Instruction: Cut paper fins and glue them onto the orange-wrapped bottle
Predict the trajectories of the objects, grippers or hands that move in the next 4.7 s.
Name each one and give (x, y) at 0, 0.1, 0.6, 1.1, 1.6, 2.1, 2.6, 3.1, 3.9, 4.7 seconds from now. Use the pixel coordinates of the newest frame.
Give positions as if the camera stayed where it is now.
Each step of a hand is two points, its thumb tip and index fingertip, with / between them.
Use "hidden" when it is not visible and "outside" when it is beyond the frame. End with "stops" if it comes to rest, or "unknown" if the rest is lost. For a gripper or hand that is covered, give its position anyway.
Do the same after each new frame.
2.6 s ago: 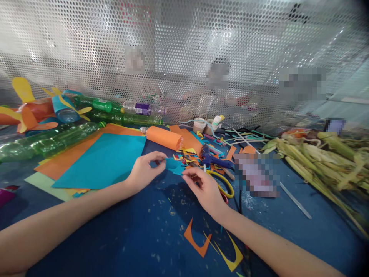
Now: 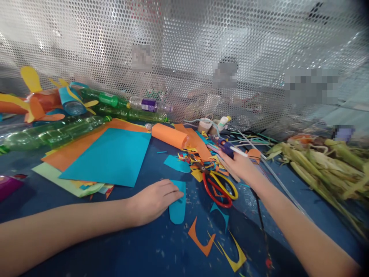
dark blue hot glue gun: (224, 145) (226, 145) (200, 177) (199, 178) (199, 179) (199, 179) (199, 179) (206, 180) (212, 159) (211, 167)
left hand: (172, 202)/(184, 198) (173, 203)/(185, 198) (173, 207)/(183, 201) (173, 206)/(184, 201) (174, 207)/(183, 202) (173, 206)/(184, 202) (174, 207)/(183, 202) (174, 207)/(183, 202) (174, 194)/(184, 192) (175, 195)/(179, 190)
right hand: (219, 152)/(220, 149) (219, 149)/(218, 156) (196, 185)/(195, 185) (194, 186)/(193, 187) (196, 186)/(192, 184) (195, 187)/(192, 185) (194, 187)/(191, 185) (202, 187)/(198, 183) (208, 165)/(215, 160) (186, 191)/(186, 193)

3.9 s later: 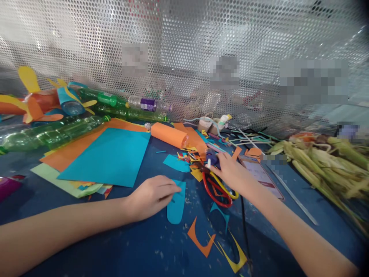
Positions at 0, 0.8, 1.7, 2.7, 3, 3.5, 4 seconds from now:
long blue paper fin: (176, 203) (175, 205) (181, 211) stops
dark blue hot glue gun: (212, 158) (211, 167) stops
left hand: (173, 195)/(183, 193) (174, 196)/(178, 190) (184, 245)/(186, 226) stops
right hand: (208, 165)/(215, 159) (185, 192)/(185, 193) (185, 192)/(184, 194) (187, 191)/(184, 192) (187, 189)/(183, 185) (186, 190)/(184, 192) (186, 192)/(184, 195)

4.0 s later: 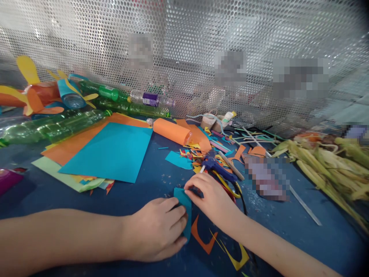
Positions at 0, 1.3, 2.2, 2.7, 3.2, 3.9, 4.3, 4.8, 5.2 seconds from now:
long blue paper fin: (185, 210) (182, 216) (178, 216) (178, 217) (179, 218) (179, 218) (179, 218) (176, 206) (176, 206)
left hand: (187, 241)/(187, 222) (185, 223)/(190, 214) (176, 191)/(180, 188) (175, 190)/(180, 193) (177, 194)/(178, 197) (178, 205)/(178, 199) (175, 193)/(179, 192) (176, 187)/(181, 186) (179, 188)/(183, 185)
right hand: (189, 189)/(187, 192) (188, 192)/(183, 194) (188, 192)/(184, 190) (188, 193)/(185, 195) (188, 196)/(185, 199) (196, 197)/(194, 203) (190, 193)/(187, 197) (187, 191)/(186, 188) (188, 190)/(185, 190)

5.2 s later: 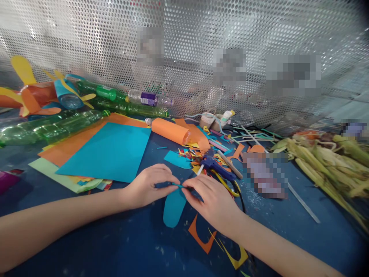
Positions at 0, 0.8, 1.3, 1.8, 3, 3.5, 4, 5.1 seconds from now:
long blue paper fin: (174, 206) (155, 169) (146, 156) stops
short blue paper fin: (177, 159) (177, 159) (177, 159) (175, 170) (170, 188) (178, 188) stops
dark blue hot glue gun: (214, 163) (214, 163) (214, 163) (209, 162) (222, 152) (206, 161) (201, 168) (196, 170)
small blue stick: (179, 185) (163, 155) hidden hidden hidden hidden hidden hidden
left hand: (177, 188)/(181, 185) (159, 154)/(166, 153) (170, 175)/(179, 163) (174, 187)/(179, 173) (176, 194)/(178, 187) (174, 191)/(179, 188) (179, 212)/(183, 189) (181, 214)/(184, 189)
right hand: (186, 189)/(184, 189) (193, 185)/(187, 184) (190, 186)/(184, 185) (211, 171)/(210, 157) (211, 160)/(213, 169) (198, 169)/(201, 180) (195, 175)/(200, 184) (189, 177)/(193, 186)

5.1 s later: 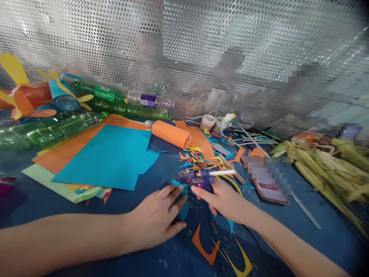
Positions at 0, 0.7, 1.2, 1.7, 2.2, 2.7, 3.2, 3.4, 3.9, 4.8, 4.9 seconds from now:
dark blue hot glue gun: (199, 179) (198, 179) (200, 179) (198, 180) (199, 180) (204, 181) (207, 181) (212, 178) (208, 166) (219, 171) (220, 170)
right hand: (193, 186)/(197, 196) (192, 187)/(194, 195) (194, 188)/(200, 197) (192, 187)/(199, 197) (193, 188)/(195, 194) (199, 188)/(197, 191) (201, 189)/(199, 189) (204, 185)/(202, 185) (213, 176)/(213, 166) (237, 178)/(220, 167) (242, 180)/(222, 166)

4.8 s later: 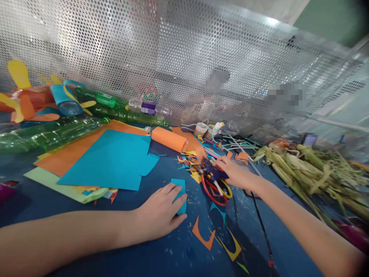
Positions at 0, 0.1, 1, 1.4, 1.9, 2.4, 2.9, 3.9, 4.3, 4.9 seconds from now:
small blue stick: (162, 155) (162, 155) (165, 153) (175, 169) (177, 169) (178, 174) (178, 180) (176, 182) (176, 182) (179, 180)
right hand: (227, 177)/(213, 168) (232, 178)/(215, 167) (168, 153)/(166, 154) (179, 169)/(178, 170) (182, 168)/(179, 170) (182, 175)/(181, 175) (180, 178)/(179, 180) (181, 179)/(178, 182) (180, 180)/(178, 182) (184, 176)/(183, 175)

